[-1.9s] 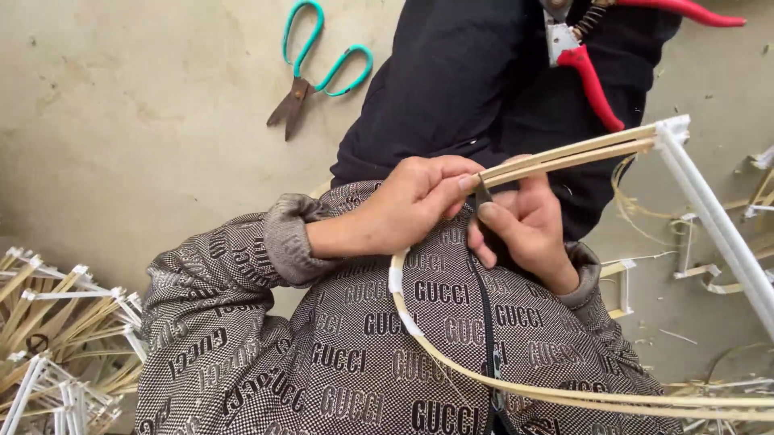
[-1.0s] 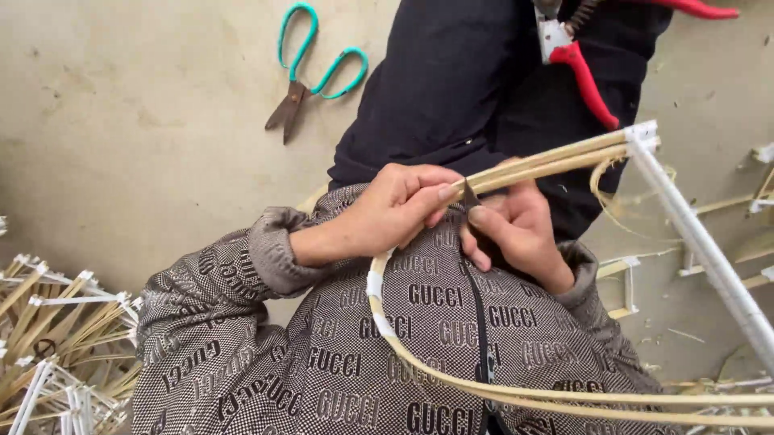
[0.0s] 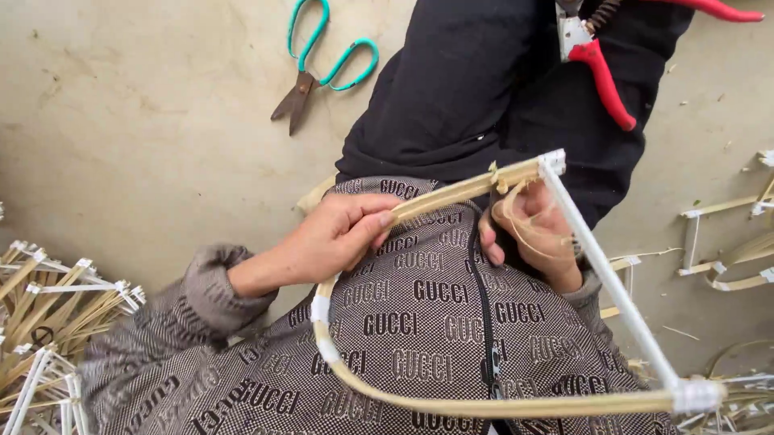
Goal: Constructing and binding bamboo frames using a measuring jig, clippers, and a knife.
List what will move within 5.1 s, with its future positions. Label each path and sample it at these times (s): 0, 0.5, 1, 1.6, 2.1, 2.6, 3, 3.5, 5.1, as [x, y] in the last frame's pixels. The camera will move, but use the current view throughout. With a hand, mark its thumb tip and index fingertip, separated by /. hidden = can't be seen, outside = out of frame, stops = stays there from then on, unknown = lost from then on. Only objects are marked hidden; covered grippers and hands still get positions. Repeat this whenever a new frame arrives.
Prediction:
U-shaped bamboo frame with white crossbar: [460, 193] [468, 194] [447, 202] [459, 177] [437, 175] [387, 216] [616, 166] [593, 152] [648, 69]
knife with wooden handle: [498, 217] [492, 222] [498, 228] [520, 210] [512, 218] [503, 225] [496, 231] stops
left hand: [388, 221]/[414, 220] [451, 198]/[480, 196] [418, 211]/[446, 199] [438, 188]/[468, 175] [440, 161]/[469, 150] [202, 52]/outside [505, 255]/[513, 180] [539, 290]/[580, 219] outside
right hand: [496, 209]/[492, 197] [504, 207]/[492, 189] [502, 205]/[485, 191] [489, 221]/[526, 196] [515, 163]/[540, 99] [448, 204]/[467, 120] [570, 153]/[571, 86] [593, 138]/[598, 92] [605, 215]/[609, 141]

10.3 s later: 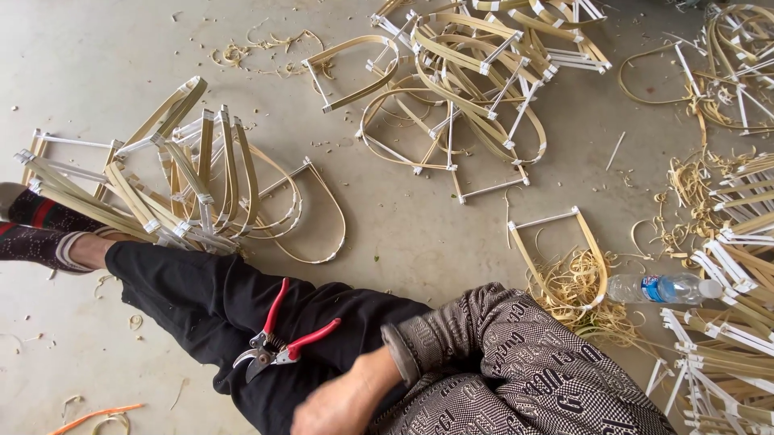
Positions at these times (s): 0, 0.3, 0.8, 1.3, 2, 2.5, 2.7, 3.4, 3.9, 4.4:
red-handled pruning shears: [276, 346] [270, 337] [276, 343] [290, 341] [284, 370] [284, 378] [284, 378] [284, 378] [287, 354] [318, 385]
right hand: outside [319, 368]/[267, 345] [288, 332]/[266, 323] [297, 350]/[268, 333] [327, 371]/[268, 367] [379, 402]/[384, 387] [387, 401]/[393, 396] [363, 394]/[365, 386] [317, 332]/[276, 334] [349, 371]/[299, 366]

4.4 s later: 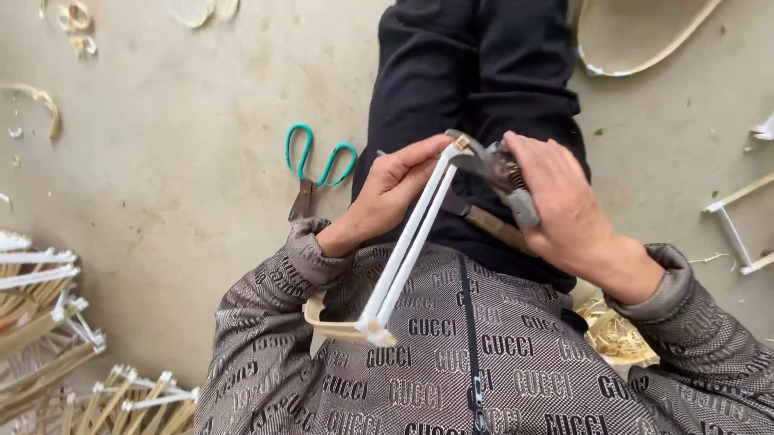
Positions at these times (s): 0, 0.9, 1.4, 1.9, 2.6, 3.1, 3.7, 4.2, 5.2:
U-shaped bamboo frame with white crossbar: [411, 242] hidden hidden hidden [553, 145] [603, 193] [512, 236] [521, 272] [526, 262]
red-handled pruning shears: [508, 179] [497, 126] [496, 107] [555, 104] [726, 165] [680, 141] [630, 168] [683, 153] [703, 210]
right hand: [518, 198]/[514, 133] [504, 152]/[516, 127] [502, 130]/[519, 110] [538, 121]/[553, 103] [675, 162]/[657, 134] [600, 135]/[611, 102] [585, 163]/[622, 122] [646, 150]/[672, 117] [610, 207]/[613, 179]

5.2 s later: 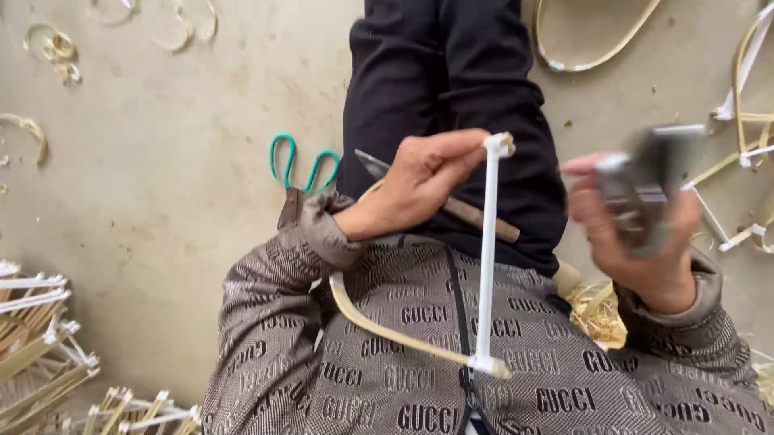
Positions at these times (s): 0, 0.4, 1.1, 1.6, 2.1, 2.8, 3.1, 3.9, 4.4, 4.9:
U-shaped bamboo frame with white crossbar: [487, 260] [493, 273] [478, 259] [474, 262] [479, 262] [442, 252] [418, 269] [365, 258] outside outside
red-handled pruning shears: [635, 199] [533, 193] [608, 190] [537, 189] [520, 190] [557, 170] [497, 189] [480, 137] [453, 109] [457, 92]
left hand: [478, 162]/[498, 152] [477, 167]/[494, 160] [472, 164]/[491, 147] [467, 165]/[486, 150] [469, 170]/[486, 156] [449, 168]/[470, 156] [442, 181]/[464, 163] [402, 173]/[423, 162] outside unknown
right hand: [560, 204]/[560, 177] [534, 195]/[533, 173] [544, 191]/[538, 169] [528, 199]/[521, 170] [514, 207]/[508, 177] [524, 180]/[528, 136] [480, 213]/[494, 142] [474, 147]/[481, 133] [457, 157]/[484, 64] [526, 115]/[541, 17]

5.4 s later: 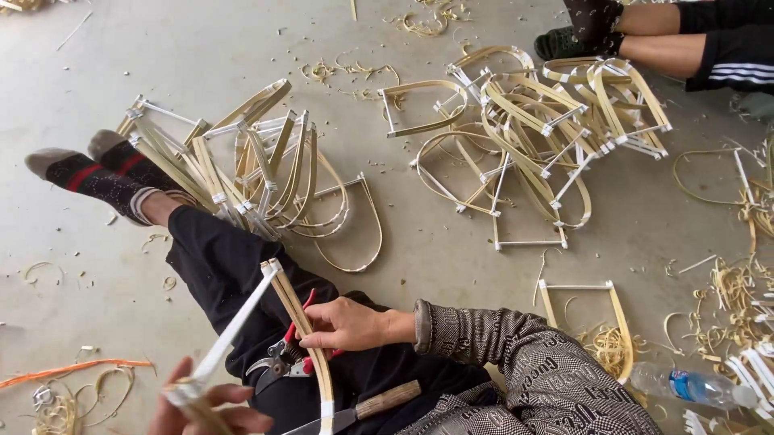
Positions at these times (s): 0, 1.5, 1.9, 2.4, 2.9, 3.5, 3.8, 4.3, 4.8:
U-shaped bamboo frame with white crossbar: [294, 314] [296, 359] [311, 361] [334, 375] [361, 370] [334, 381] [343, 377] [339, 368] [406, 426]
knife with wooden handle: [356, 413] [356, 413] [356, 413] [356, 413] [341, 398] [363, 378] [358, 379] [374, 369] [383, 413]
left hand: [203, 399]/[188, 365] [325, 393]/[330, 372] [329, 407]/[327, 381] [320, 406]/[324, 382] [306, 414]/[317, 392] outside/[309, 417] [301, 427]/[315, 407] [307, 423]/[323, 399] [315, 431]/[326, 408]
right hand: [305, 344]/[299, 334] [316, 346]/[304, 338] [309, 345]/[309, 345] [319, 359]/[315, 354] [321, 378]/[321, 370] [344, 384]/[337, 379] [329, 376]/[320, 382] [327, 359]/[321, 350] [334, 415]/[322, 403]

